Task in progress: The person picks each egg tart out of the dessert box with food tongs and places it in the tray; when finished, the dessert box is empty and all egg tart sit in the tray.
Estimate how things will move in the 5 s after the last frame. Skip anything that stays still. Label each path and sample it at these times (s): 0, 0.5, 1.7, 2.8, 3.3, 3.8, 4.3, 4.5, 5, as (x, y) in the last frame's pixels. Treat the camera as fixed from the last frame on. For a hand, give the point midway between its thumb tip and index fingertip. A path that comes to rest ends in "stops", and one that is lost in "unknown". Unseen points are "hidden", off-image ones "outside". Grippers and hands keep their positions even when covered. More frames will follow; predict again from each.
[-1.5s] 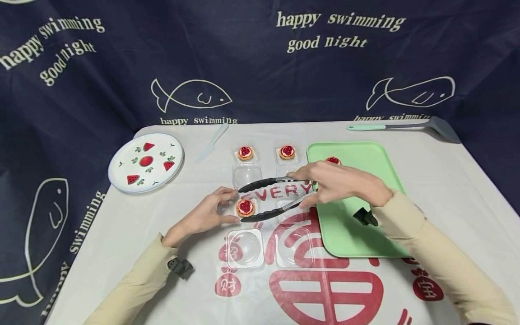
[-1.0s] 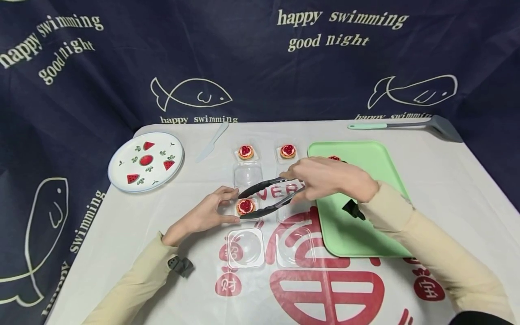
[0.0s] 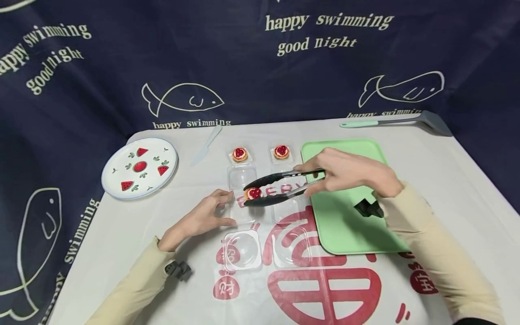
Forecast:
black-tipped metal tongs: (290, 184) (368, 159) (399, 165) (382, 171) (343, 153) (316, 145) (309, 144) stops
egg tart with red topping: (254, 194) (327, 157) (327, 165) stops
left hand: (239, 209) (240, 209) (239, 211) (277, 146) (279, 152) (280, 155) (280, 159) stops
right hand: (305, 184) (385, 162) (418, 168) (398, 172) (360, 154) (329, 145) (321, 141) stops

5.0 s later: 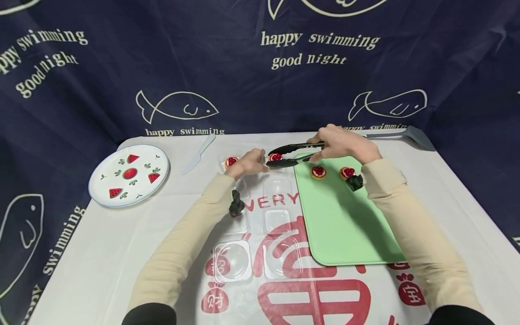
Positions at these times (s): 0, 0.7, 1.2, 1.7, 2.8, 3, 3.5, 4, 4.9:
black-tipped metal tongs: (302, 153) (342, 181) (366, 207) (366, 209) (362, 203) (358, 203) (333, 188) (290, 160) (258, 154)
egg tart with red topping: (275, 159) (308, 180) (327, 204) stops
left hand: (272, 167) (272, 162) (272, 162) (271, 161) (234, 153) (229, 160) stops
right hand: (314, 152) (357, 182) (379, 210) (380, 213) (378, 208) (374, 207) (348, 190) (304, 159) (271, 154)

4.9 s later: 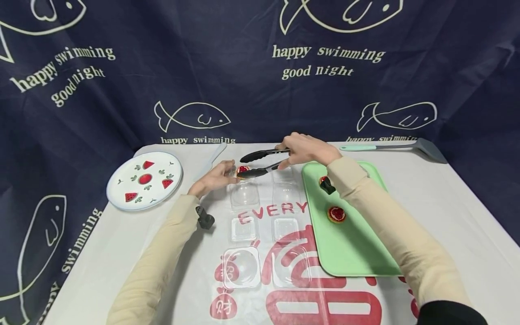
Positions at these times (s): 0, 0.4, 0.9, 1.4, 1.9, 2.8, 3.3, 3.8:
black-tipped metal tongs: (269, 160) (264, 159) (262, 159) (273, 155) (324, 171) (402, 209) (410, 216) (431, 200)
egg tart with red topping: (243, 171) (243, 171) (243, 170) (248, 163) (292, 173) (361, 202) (369, 210) (369, 211)
right hand: (281, 160) (276, 158) (273, 159) (287, 154) (340, 172) (421, 213) (429, 221) (450, 206)

